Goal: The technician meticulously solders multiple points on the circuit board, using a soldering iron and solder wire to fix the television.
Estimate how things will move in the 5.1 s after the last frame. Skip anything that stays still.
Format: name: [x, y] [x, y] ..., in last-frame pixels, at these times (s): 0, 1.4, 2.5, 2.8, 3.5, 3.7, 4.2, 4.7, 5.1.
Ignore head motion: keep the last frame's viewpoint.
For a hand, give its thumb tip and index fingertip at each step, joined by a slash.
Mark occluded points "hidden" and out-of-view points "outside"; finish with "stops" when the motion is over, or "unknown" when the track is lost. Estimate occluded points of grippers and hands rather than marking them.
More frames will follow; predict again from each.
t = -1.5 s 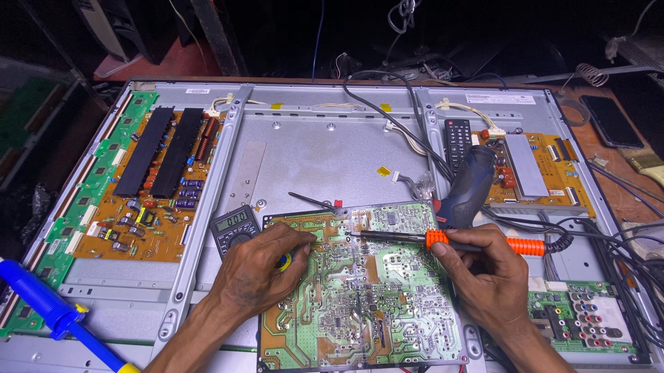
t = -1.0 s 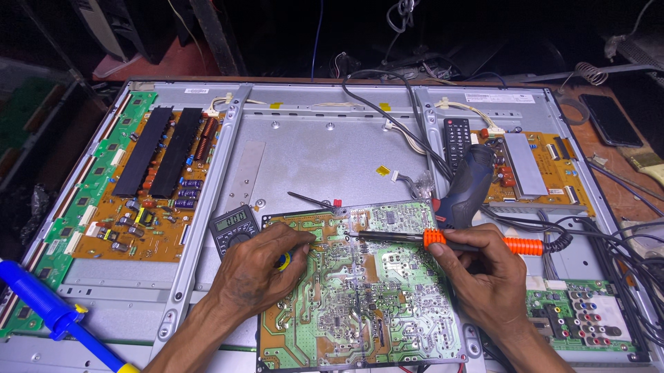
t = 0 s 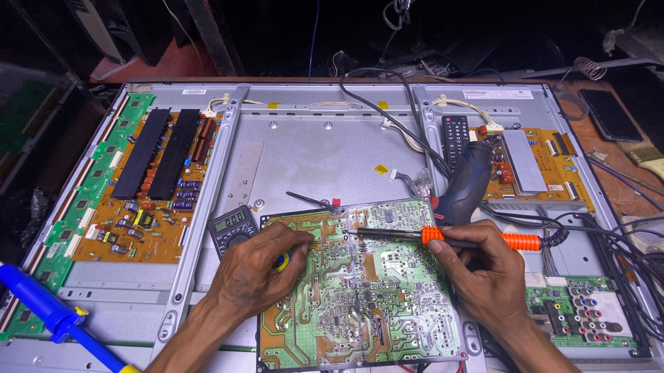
left hand: [303, 248]/[312, 238] [302, 248]/[311, 239] [303, 248]/[310, 239] [303, 248]/[311, 240] [303, 249]/[311, 241] [303, 248]/[311, 241] [312, 253]/[321, 241] outside outside
right hand: [435, 248]/[446, 234] [433, 247]/[443, 233] [432, 245]/[442, 232] [433, 247]/[442, 234] [431, 249]/[442, 233] [431, 251]/[441, 236] [444, 244]/[459, 231] stops

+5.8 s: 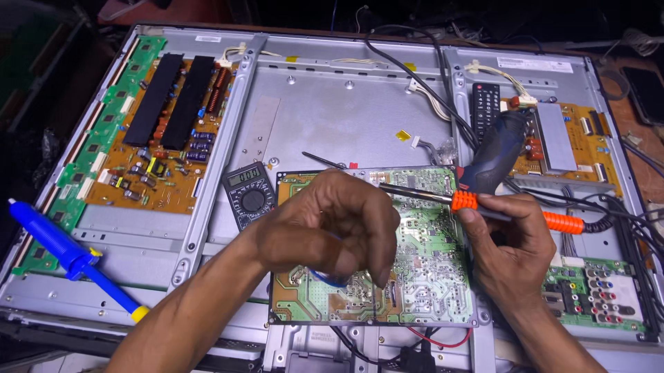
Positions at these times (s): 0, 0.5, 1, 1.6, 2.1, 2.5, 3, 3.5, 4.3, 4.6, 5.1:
orange-handled soldering iron: [469, 204] [489, 203] [501, 210] [508, 213] [505, 208] [503, 206] [519, 201] [509, 217] [488, 222] stops
spool of solder wire: [329, 275] [324, 231] [328, 209] [332, 208] [330, 214] [337, 211] hidden hidden hidden hidden hidden
left hand: [349, 265]/[377, 274] [350, 225]/[359, 215] [352, 215]/[356, 204] [352, 213]/[356, 209] [356, 211]/[354, 213] [356, 207]/[359, 213] [355, 204]/[355, 209] [353, 211]/[351, 215] [360, 226]/[350, 231] stops
right hand: [470, 214]/[487, 203] [488, 212]/[505, 203] [503, 209]/[518, 206] [516, 207]/[526, 206] [505, 208]/[522, 201] [502, 207]/[518, 204] [521, 198]/[536, 196] [509, 211]/[522, 212] [489, 218]/[500, 216] stops

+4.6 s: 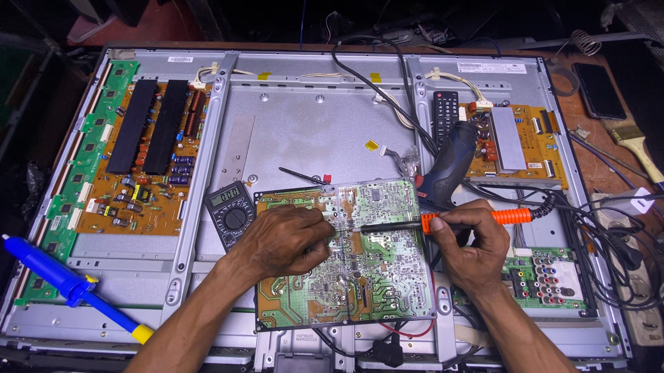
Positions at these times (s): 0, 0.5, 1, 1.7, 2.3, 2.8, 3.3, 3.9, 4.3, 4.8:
orange-handled soldering iron: [435, 223] [434, 223] [435, 225] [435, 224] [437, 223] [435, 224] [436, 224] [435, 224] [450, 222] [472, 225]
left hand: [327, 237]/[318, 241] [325, 237]/[318, 242] [326, 236]/[319, 242] [327, 237]/[318, 243] [325, 231]/[318, 238] [325, 232]/[318, 238] [324, 233]/[316, 239] [324, 232]/[318, 238] [324, 231]/[319, 238] [343, 248]/[340, 252]
right hand: [436, 218]/[444, 217] [435, 217]/[444, 217] [431, 224]/[442, 221] [432, 221]/[441, 216] [435, 220]/[444, 216] [433, 221]/[443, 218] [435, 221]/[444, 218] [434, 221]/[443, 218] [452, 219]/[460, 216] [472, 214]/[482, 221]

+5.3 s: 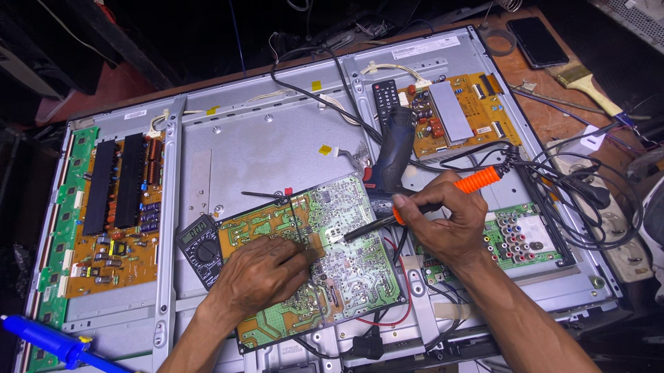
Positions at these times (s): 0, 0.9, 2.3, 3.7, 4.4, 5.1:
left hand: [307, 261]/[312, 254] [307, 262]/[306, 260] [304, 263]/[304, 263] [310, 262]/[306, 264] [306, 261]/[301, 263] [306, 260]/[311, 255]
right hand: [397, 195]/[415, 205] [390, 197]/[405, 205] [406, 184]/[419, 194] [400, 184]/[413, 194] [399, 186]/[411, 198] [392, 191]/[406, 206]

